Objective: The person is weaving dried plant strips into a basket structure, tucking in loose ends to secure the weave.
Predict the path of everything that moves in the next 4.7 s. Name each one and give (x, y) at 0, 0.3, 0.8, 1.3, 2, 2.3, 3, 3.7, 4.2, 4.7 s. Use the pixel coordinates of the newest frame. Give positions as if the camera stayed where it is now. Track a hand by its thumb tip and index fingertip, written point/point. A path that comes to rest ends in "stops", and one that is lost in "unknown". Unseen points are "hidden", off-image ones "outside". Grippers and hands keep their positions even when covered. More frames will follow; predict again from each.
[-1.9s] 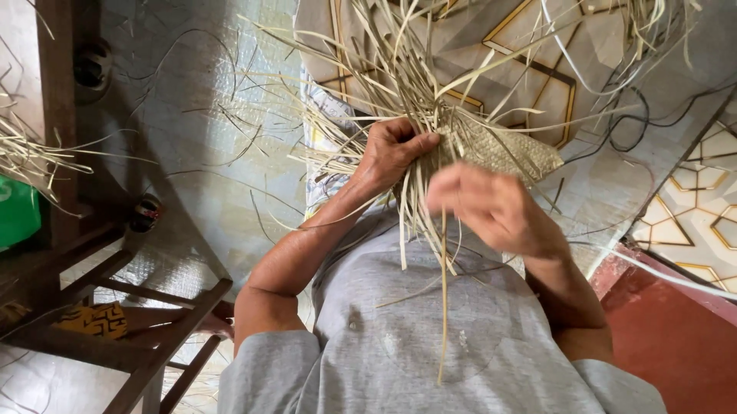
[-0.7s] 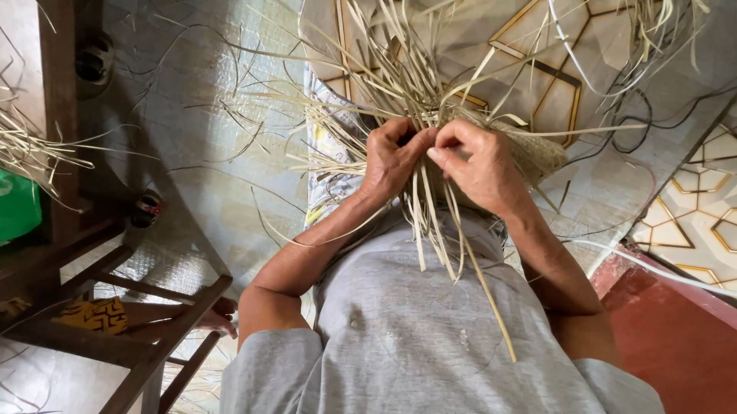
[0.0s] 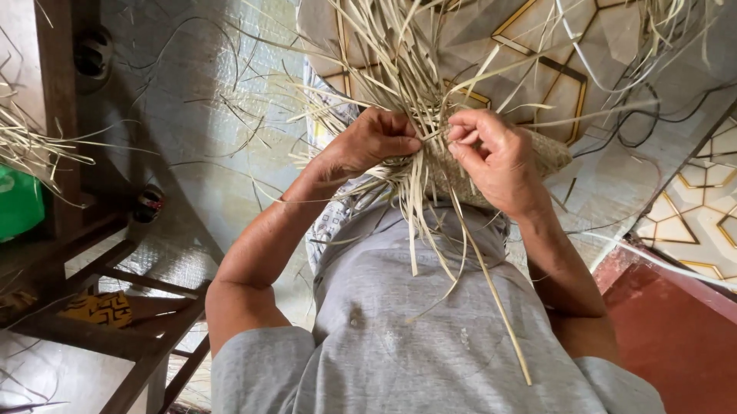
left hand: (424, 147)/(417, 146) (418, 146)/(415, 140) (417, 147)/(416, 143) (420, 141)/(420, 137) (418, 141)/(420, 146) (415, 131)/(424, 136) (424, 147)/(418, 149) (422, 138)/(426, 131) (429, 145)/(425, 146) (426, 133)/(428, 135)
right hand: (450, 145)/(449, 121) (441, 160)/(428, 137) (417, 146)/(416, 128) (413, 125)/(419, 128) (416, 109)/(416, 109) (428, 147)/(419, 142) (409, 111)/(419, 115) (424, 135)/(424, 125) (422, 104)/(423, 116) (435, 113)/(430, 111)

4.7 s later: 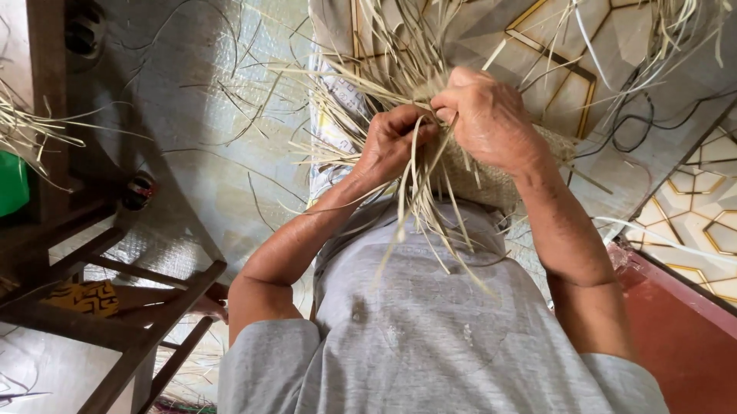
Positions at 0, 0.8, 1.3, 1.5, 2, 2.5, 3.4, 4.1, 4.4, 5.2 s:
partly woven straw basket with loose strip ends: (474, 159) (475, 155) (476, 159) (475, 158) (475, 158) (478, 149) (512, 124) (503, 112) (505, 111) (503, 130)
left hand: (435, 132)/(436, 133) (438, 129)/(428, 143) (438, 142)/(423, 149) (435, 137)/(433, 144) (435, 135)/(438, 137) (437, 132)/(424, 148) (452, 130)/(441, 138) (446, 103)/(446, 95) (450, 101)/(446, 109) (430, 142)/(439, 131)
right hand: (444, 111)/(439, 109) (450, 158)/(441, 149) (436, 107)/(440, 115) (442, 107)/(441, 114) (441, 128)/(443, 122) (454, 182)/(454, 179) (434, 178)/(432, 180) (451, 107)/(443, 89) (448, 122)/(459, 118) (513, 93)/(517, 67)

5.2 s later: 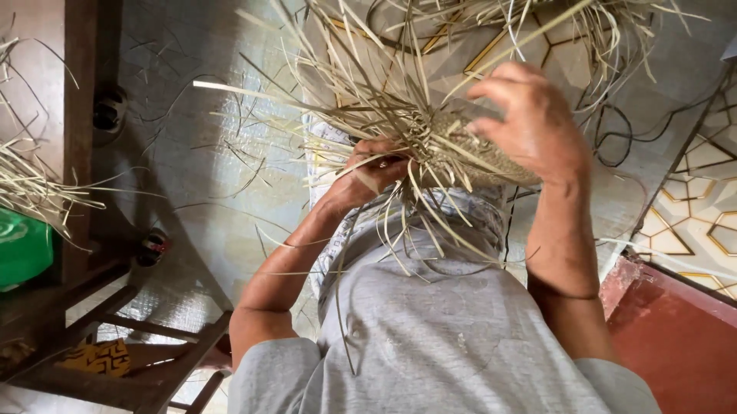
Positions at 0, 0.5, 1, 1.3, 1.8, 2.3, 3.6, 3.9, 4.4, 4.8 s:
partly woven straw basket with loose strip ends: (472, 152) (462, 159) (457, 162) (462, 164) (450, 151) (452, 127) (444, 155) (432, 165) (426, 166) (424, 171)
left hand: (411, 168)/(417, 157) (411, 168)/(416, 165) (407, 159)/(410, 156) (410, 165)/(405, 166) (403, 117)/(401, 124) (396, 96)/(399, 99) (391, 137)/(387, 142) (397, 163)/(390, 167) (389, 164)/(389, 166) (384, 158)/(383, 165)
right hand: (474, 120)/(473, 98) (417, 138)/(423, 76) unknown

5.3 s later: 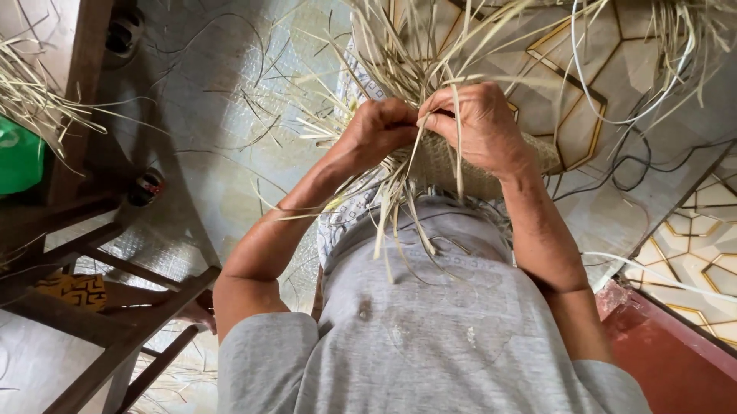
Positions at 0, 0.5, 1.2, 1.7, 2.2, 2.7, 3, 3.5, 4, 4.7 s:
left hand: (420, 136)/(424, 131) (424, 134)/(424, 133) (421, 136)/(428, 129) (430, 147)/(425, 144) (422, 133)/(427, 124) (425, 125)/(407, 145) (426, 130)/(417, 140) (422, 131)/(421, 136) (426, 135)/(423, 136) (429, 124)/(424, 136)
right hand: (424, 118)/(422, 116) (431, 142)/(427, 142) (425, 127)/(426, 123) (424, 95)/(422, 107) (427, 115)/(423, 111) (427, 148)/(426, 145) (437, 121)/(438, 124) (435, 132)/(432, 136) (433, 115)/(431, 119) (438, 161)/(443, 161)

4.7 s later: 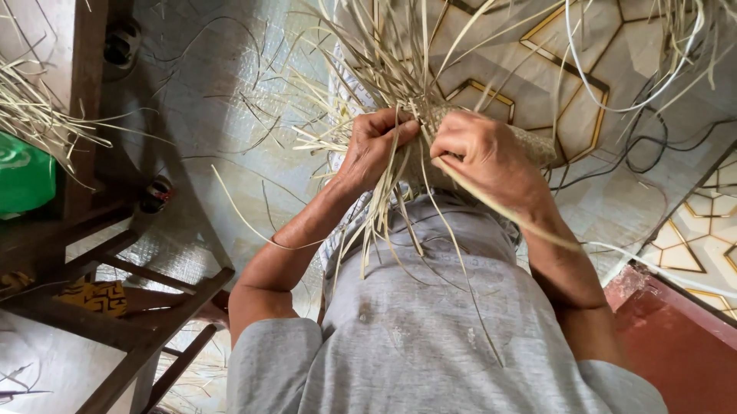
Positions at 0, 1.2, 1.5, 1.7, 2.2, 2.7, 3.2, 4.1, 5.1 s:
partly woven straw basket with loose strip ends: (466, 149) (465, 156) (466, 156) (469, 149) (464, 151) (496, 143) (499, 156) (490, 160) (487, 158)
left hand: (420, 125)/(416, 137) (420, 126)/(408, 125) (420, 131)/(406, 139) (417, 125)/(404, 137) (406, 138)/(395, 149) (458, 146)/(454, 147) (444, 147)/(444, 149) (447, 145)/(443, 144) (443, 136)/(449, 134)
right hand: (431, 161)/(436, 161) (425, 130)/(436, 131) (441, 117)/(444, 108) (408, 162)/(431, 170) (440, 148)/(448, 133) (506, 159)/(511, 118) (525, 111)/(542, 89) (471, 146)/(460, 116) (447, 119)/(449, 126)

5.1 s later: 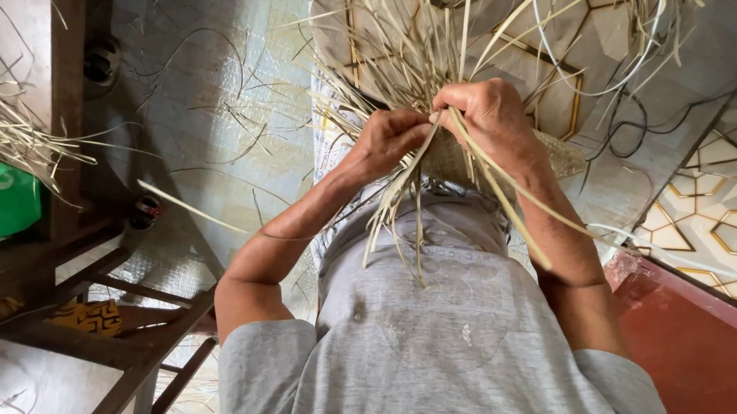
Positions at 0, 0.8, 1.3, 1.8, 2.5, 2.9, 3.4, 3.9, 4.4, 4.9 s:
left hand: (432, 134)/(438, 131) (439, 145)/(435, 147) (435, 130)/(437, 131) (437, 129)/(437, 130) (439, 138)/(443, 132) (442, 136)/(437, 141) (439, 141)/(440, 140) (444, 137)/(437, 142) (447, 141)/(436, 149) (449, 135)/(434, 147)
right hand: (435, 116)/(438, 123) (429, 85)/(427, 89) (443, 137)/(440, 139) (443, 139)/(442, 140) (443, 125)/(444, 115) (451, 128)/(450, 133) (450, 117)/(444, 113) (444, 114)/(447, 110) (447, 117)/(454, 116) (461, 173)/(464, 173)

